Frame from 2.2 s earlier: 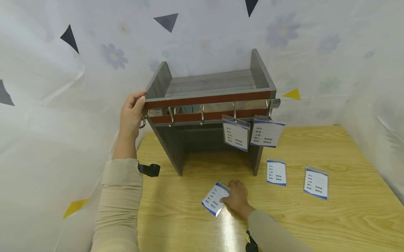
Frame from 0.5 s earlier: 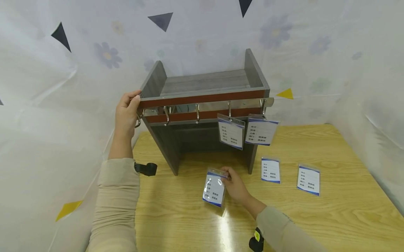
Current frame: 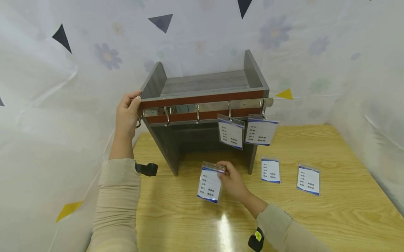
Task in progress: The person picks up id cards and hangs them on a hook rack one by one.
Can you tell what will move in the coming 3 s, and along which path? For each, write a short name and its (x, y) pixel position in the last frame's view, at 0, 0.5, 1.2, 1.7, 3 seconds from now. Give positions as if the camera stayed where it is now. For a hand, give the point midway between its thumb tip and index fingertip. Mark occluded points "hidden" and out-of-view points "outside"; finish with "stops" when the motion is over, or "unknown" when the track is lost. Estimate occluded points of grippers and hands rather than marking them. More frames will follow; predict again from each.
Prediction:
white and blue ID card in clear sleeve: (210, 183) (204, 181) (200, 166) (198, 160) (197, 146)
right hand: (219, 170) (213, 166) (209, 151) (207, 144) (206, 125)

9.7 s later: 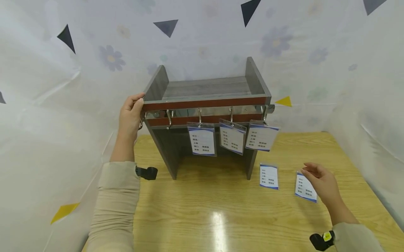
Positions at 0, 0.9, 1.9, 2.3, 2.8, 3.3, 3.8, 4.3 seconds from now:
white and blue ID card in clear sleeve: (306, 186) (305, 185) (305, 183) (302, 187) (302, 189) (301, 194) (296, 194) (291, 190)
right hand: (306, 168) (308, 180) (308, 185) (305, 188) (307, 190) (313, 193) (306, 187) (302, 179)

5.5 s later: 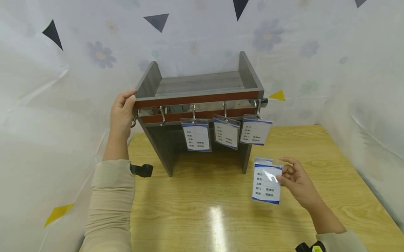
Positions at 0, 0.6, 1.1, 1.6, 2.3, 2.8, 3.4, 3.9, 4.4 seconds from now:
white and blue ID card in clear sleeve: (267, 182) (240, 179) (219, 170) (205, 165) (184, 159) (171, 150) (166, 145) stops
right hand: (280, 168) (252, 165) (231, 154) (216, 147) (190, 141) (176, 131) (167, 125) (164, 123) (164, 124)

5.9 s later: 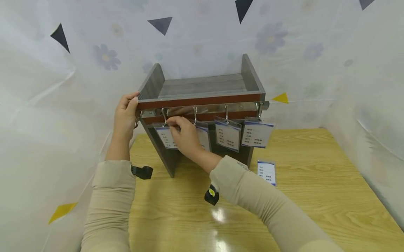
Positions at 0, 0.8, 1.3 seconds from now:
right hand: (170, 123) (173, 122) (178, 123)

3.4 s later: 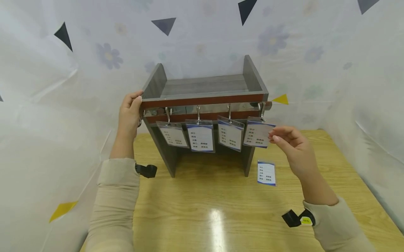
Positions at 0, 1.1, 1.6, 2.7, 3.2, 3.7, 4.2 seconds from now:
white and blue ID card in clear sleeve: (266, 173) (266, 173) (266, 173) (266, 171) (265, 175) (266, 180) (266, 182)
right hand: (275, 134) (285, 154) (277, 158) (269, 167) (269, 174) (271, 178) (271, 177)

